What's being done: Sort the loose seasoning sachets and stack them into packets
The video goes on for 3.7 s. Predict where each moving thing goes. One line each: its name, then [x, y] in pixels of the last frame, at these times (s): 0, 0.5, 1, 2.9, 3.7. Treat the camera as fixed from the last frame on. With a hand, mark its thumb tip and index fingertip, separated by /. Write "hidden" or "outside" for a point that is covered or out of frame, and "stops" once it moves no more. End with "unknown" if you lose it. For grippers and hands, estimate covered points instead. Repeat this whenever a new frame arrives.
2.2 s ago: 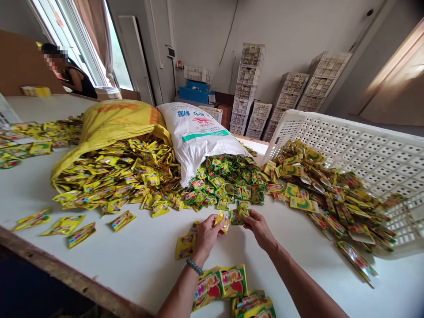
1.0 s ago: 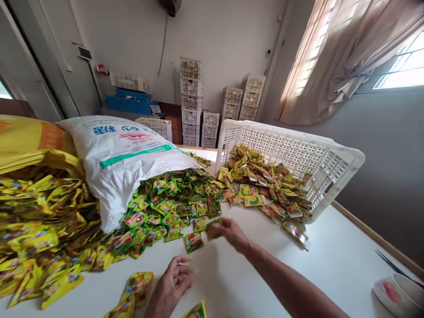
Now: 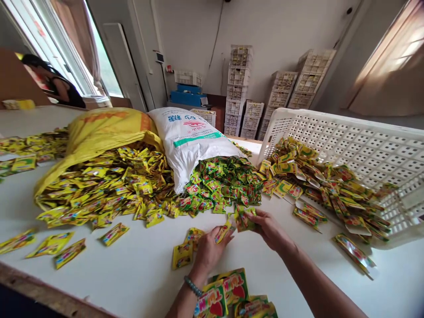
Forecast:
green seasoning sachet: [245, 219] [239, 220] [235, 219] hidden hidden
yellow-green printed packet: [223, 233] [225, 241] [225, 242] [220, 240] [219, 250]
left hand: [230, 235]/[228, 229] [230, 237]/[230, 228] [231, 237]/[229, 225] [220, 228]/[213, 225] [223, 230]/[219, 222]
right hand: [244, 214]/[241, 216] [238, 217]/[237, 219] [232, 221]/[239, 224] [219, 230]/[223, 236] [225, 235]/[219, 235]

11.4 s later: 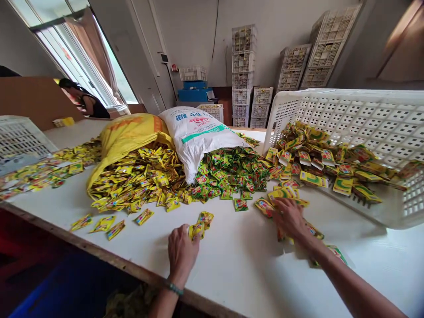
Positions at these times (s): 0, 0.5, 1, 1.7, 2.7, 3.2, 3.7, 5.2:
yellow seasoning sachet: [196, 231] [213, 233] [238, 241] [252, 238] hidden hidden hidden hidden
green seasoning sachet: [240, 205] [239, 215] [258, 239] [262, 237] [283, 218] [277, 224] [275, 234] [265, 238]
yellow-green printed packet: [264, 208] [264, 208] [264, 208] [264, 208] [261, 238] [250, 238] [257, 251] [254, 255]
left hand: [198, 232]/[192, 229] [213, 238]/[208, 233] [239, 241]/[235, 235] [260, 240]/[252, 231] [263, 233]/[259, 228] [252, 244]/[247, 224] [264, 244]/[255, 237] [261, 246]/[258, 240]
right hand: [270, 208]/[269, 202] [237, 220]/[240, 222] [256, 239]/[260, 239] [262, 238]/[263, 231] [289, 219]/[287, 216] [282, 224]/[283, 221] [274, 239]/[274, 237] [265, 241]/[268, 228]

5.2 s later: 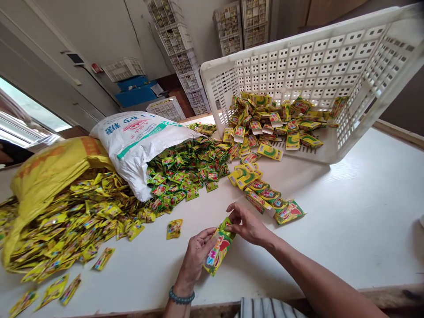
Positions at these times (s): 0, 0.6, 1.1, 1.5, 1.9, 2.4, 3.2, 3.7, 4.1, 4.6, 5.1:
yellow-green printed packet: [218, 249] [221, 251] [220, 249] [219, 248] [214, 241] [217, 247] [218, 252] [223, 257] [179, 270] stops
yellow-green printed packet: [256, 201] [256, 201] [256, 201] [256, 201] [256, 201] [256, 201] [256, 201] [256, 201] [236, 208] [222, 254] [222, 254]
left hand: [220, 238]/[222, 230] [228, 239]/[225, 229] [224, 237]/[222, 228] [224, 232]/[220, 225] [217, 228]/[208, 219] [218, 231]/[208, 225] [217, 232]/[213, 225] [224, 238]/[220, 226] [214, 241]/[207, 219] [165, 256]/[171, 255] [177, 226]/[174, 221]
right hand: [227, 229]/[228, 216] [231, 232]/[229, 226] [230, 237]/[228, 227] [233, 240]/[220, 224] [223, 225]/[221, 222] [220, 227]/[219, 229] [223, 235]/[219, 240] [227, 225]/[223, 225] [249, 210]/[241, 210] [189, 203]/[183, 202] [201, 212]/[202, 214]

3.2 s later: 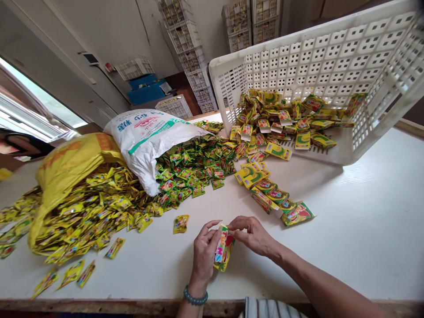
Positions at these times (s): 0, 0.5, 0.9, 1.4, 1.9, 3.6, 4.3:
yellow-green printed packet: [223, 248] [227, 254] [185, 264] [185, 264] [185, 264] hidden hidden
yellow-green printed packet: [263, 201] [263, 201] [243, 206] [226, 251] [226, 251] [193, 251] [208, 249]
green seasoning sachet: hidden hidden hidden hidden [210, 207] [222, 221] [216, 225]
left hand: [223, 229]/[219, 222] [230, 235]/[225, 223] [219, 238]/[212, 215] [171, 249]/[177, 249] [183, 221]/[181, 216] [194, 264]/[189, 248] [217, 242]/[214, 232]
right hand: [229, 232]/[225, 237] [232, 223]/[228, 222] [255, 209]/[247, 209] [195, 199]/[190, 198] [207, 208]/[208, 211] [218, 218]/[221, 216] [215, 229]/[212, 225]

